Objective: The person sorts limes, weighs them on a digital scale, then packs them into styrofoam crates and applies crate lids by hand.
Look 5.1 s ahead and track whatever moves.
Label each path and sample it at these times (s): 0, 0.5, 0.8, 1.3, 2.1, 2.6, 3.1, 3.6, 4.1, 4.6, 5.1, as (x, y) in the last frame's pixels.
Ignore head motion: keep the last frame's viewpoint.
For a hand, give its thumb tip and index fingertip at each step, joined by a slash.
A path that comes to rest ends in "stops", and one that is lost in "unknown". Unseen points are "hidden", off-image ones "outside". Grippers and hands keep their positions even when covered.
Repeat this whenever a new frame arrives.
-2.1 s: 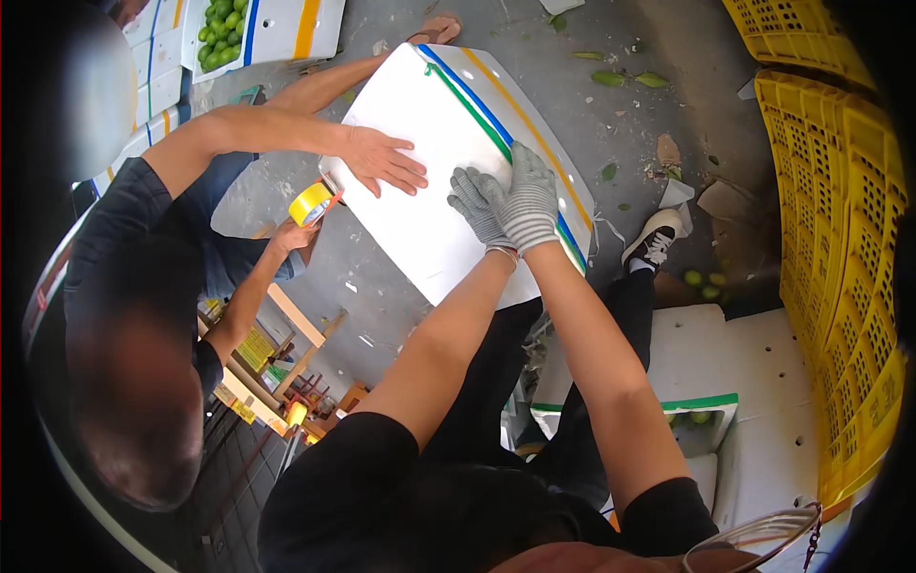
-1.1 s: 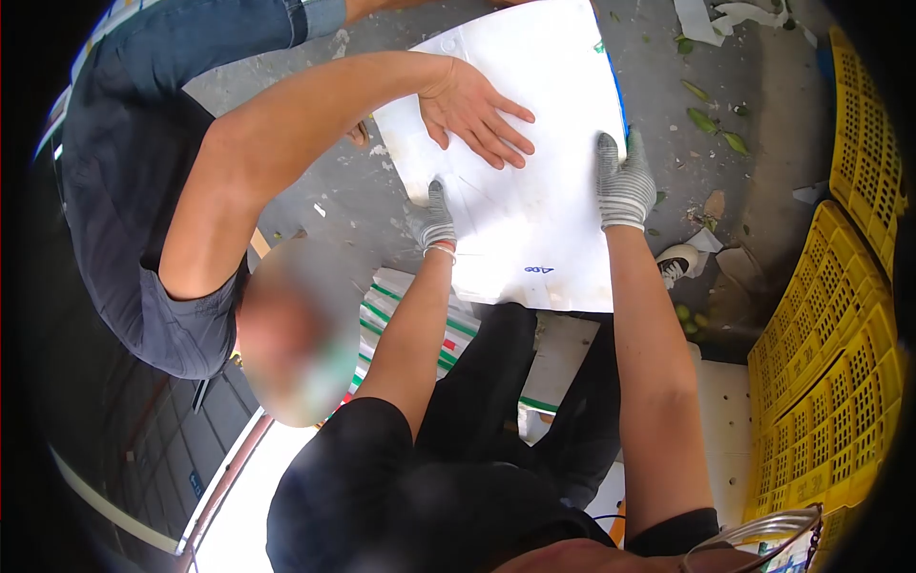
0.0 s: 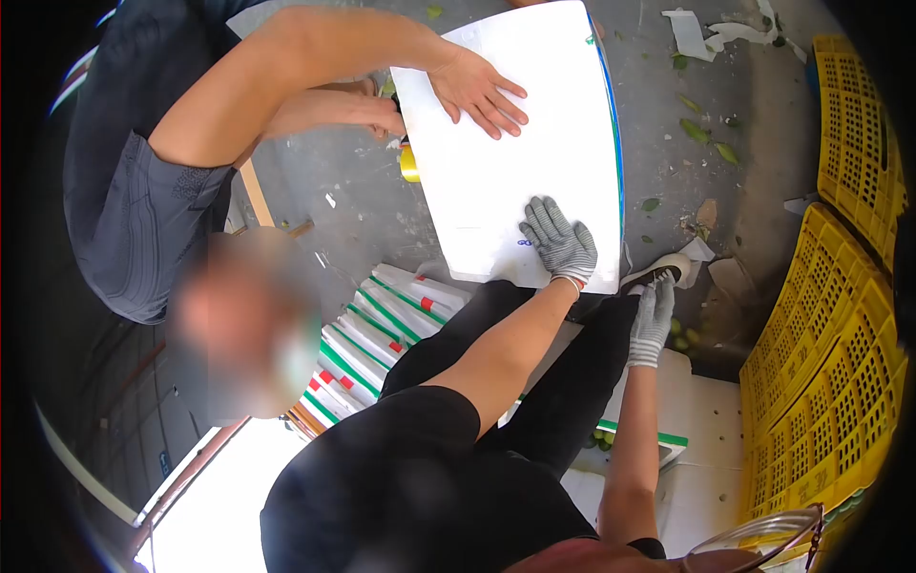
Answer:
left hand: (582, 224)/(546, 199) (581, 224)/(546, 200) (570, 336)/(542, 303) (432, 398)/(424, 377) (471, 460)/(469, 450) (516, 469)/(510, 456) (470, 442)/(471, 431) (304, 429)/(294, 427) (323, 422)/(316, 427) (238, 300)/(240, 293) (247, 271)/(252, 274)
right hand: (647, 289)/(665, 279) (612, 401)/(622, 390) (635, 438)/(649, 427) (643, 476)/(653, 465) unknown

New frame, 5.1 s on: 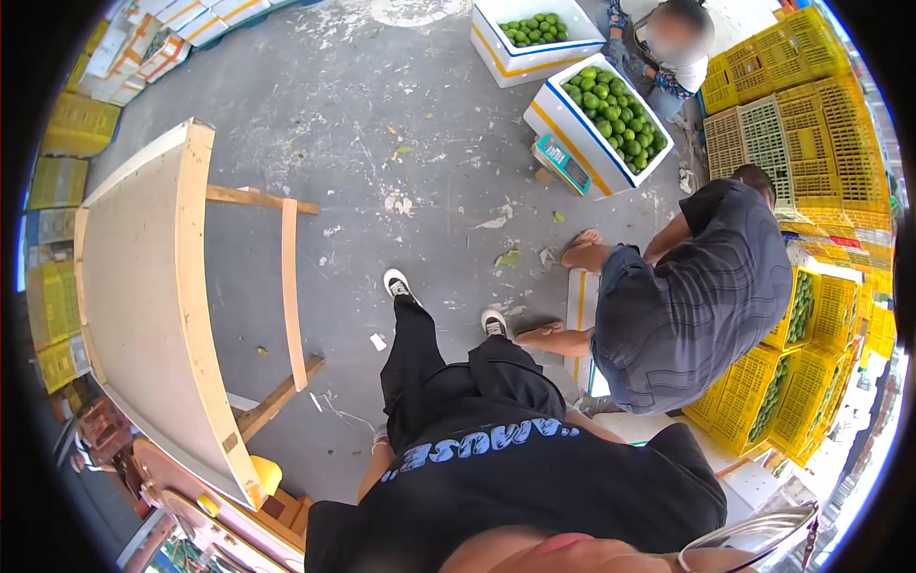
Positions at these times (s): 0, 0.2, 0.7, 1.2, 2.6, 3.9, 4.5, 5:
foam crate full of large limes: (604, 123) (604, 123) (604, 123) (604, 123) (603, 116) (551, 34) (426, 77) (386, 163)
left hand: (392, 419)/(392, 422) (329, 345)/(326, 350) (320, 145)/(320, 146) (346, 56)/(343, 63) (600, 73)/(599, 77) outside (370, 41)/(378, 39) (343, 125)/(351, 122)
right hand: (540, 344)/(542, 346) (501, 319)/(505, 323) (466, 269)/(467, 278) (502, 51)/(503, 59) (555, 101)/(550, 109) (478, 51)/(476, 65) (349, 119)/(350, 131) (323, 201)/(323, 210)

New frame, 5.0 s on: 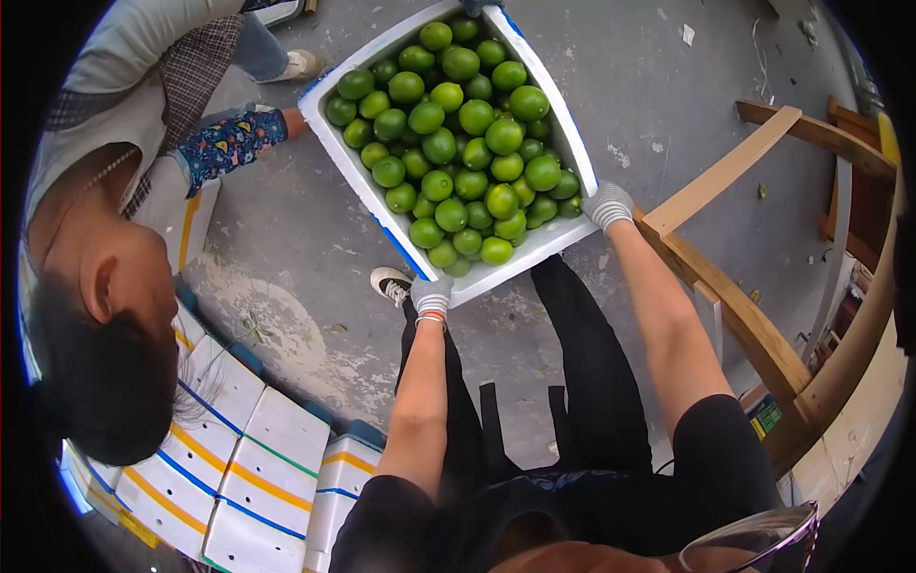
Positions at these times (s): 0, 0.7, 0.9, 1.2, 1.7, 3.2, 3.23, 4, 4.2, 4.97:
foam crate full of large limes: (451, 148) (429, 138) stops
left hand: (451, 270)/(438, 264) (471, 224)/(453, 195) (482, 240)/(468, 207) (472, 227)/(446, 192) (322, 399)/(291, 379) unknown
right hand: (588, 196)/(600, 188) (504, 168)/(515, 139) (493, 166)/(503, 133) (510, 168)/(513, 125) (577, 369)/(583, 358) (202, 378)/(209, 377) (192, 361)/(200, 360) unknown

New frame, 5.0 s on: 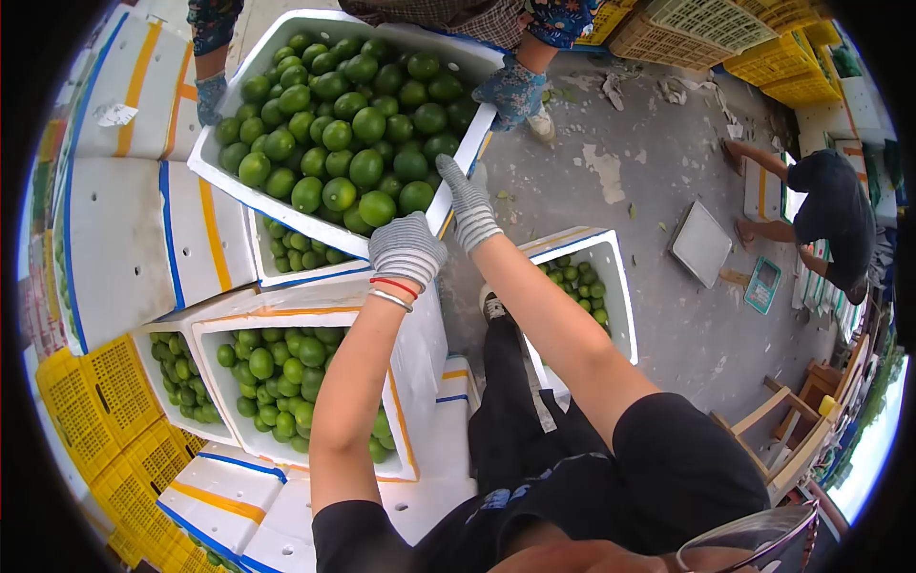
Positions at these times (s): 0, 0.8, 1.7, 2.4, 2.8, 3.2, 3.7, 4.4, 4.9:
foam crate partly filled with limes: (575, 304) (598, 329) (644, 338) (581, 314) (595, 321) (651, 361) (734, 419) (770, 408) (796, 364)
foam crate full of dark green limes: (346, 132) (720, 245) stops
left hand: (436, 239)/(420, 234) (576, 346)/(550, 331) (632, 405)/(617, 394) (552, 360)/(535, 363) (552, 364)/(537, 364) (593, 389)/(582, 386) (686, 449)/(675, 445) (726, 410)/(711, 406) (758, 327)/(748, 302)
right hand: (445, 166)/(468, 161) (702, 346)/(688, 342) (698, 374)/(694, 370) (610, 370)/(608, 368) (631, 371)/(628, 368) (689, 410)/(685, 404) (743, 471)/(743, 467) (767, 473)/(765, 469) (800, 423)/(796, 423)

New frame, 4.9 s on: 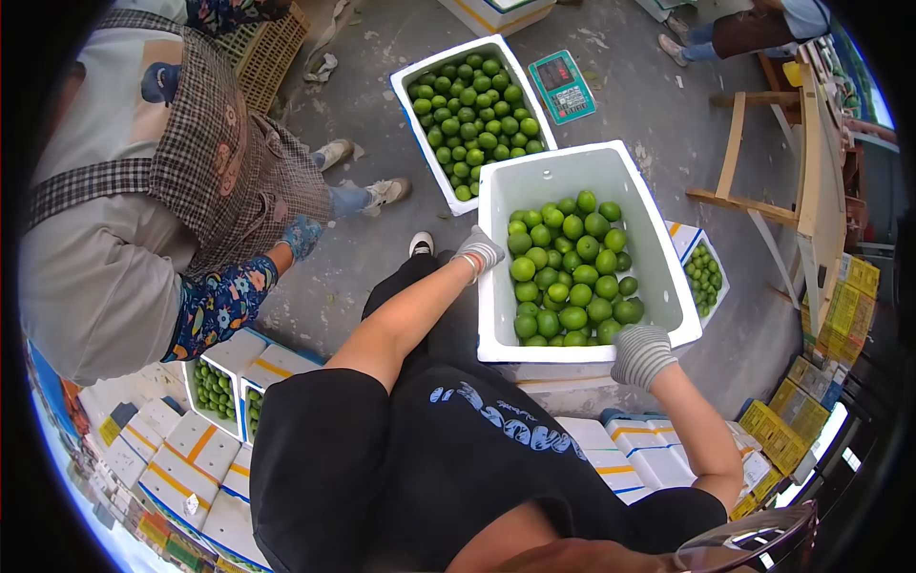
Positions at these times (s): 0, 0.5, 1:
foam crate partly filled with limes: (580, 261) (551, 206) (549, 205)
left hand: (501, 252)/(475, 232) (484, 214)/(471, 193) (482, 218)/(471, 195)
right hand: (624, 362)/(627, 354) (561, 290)/(565, 289) (550, 283)/(554, 284)

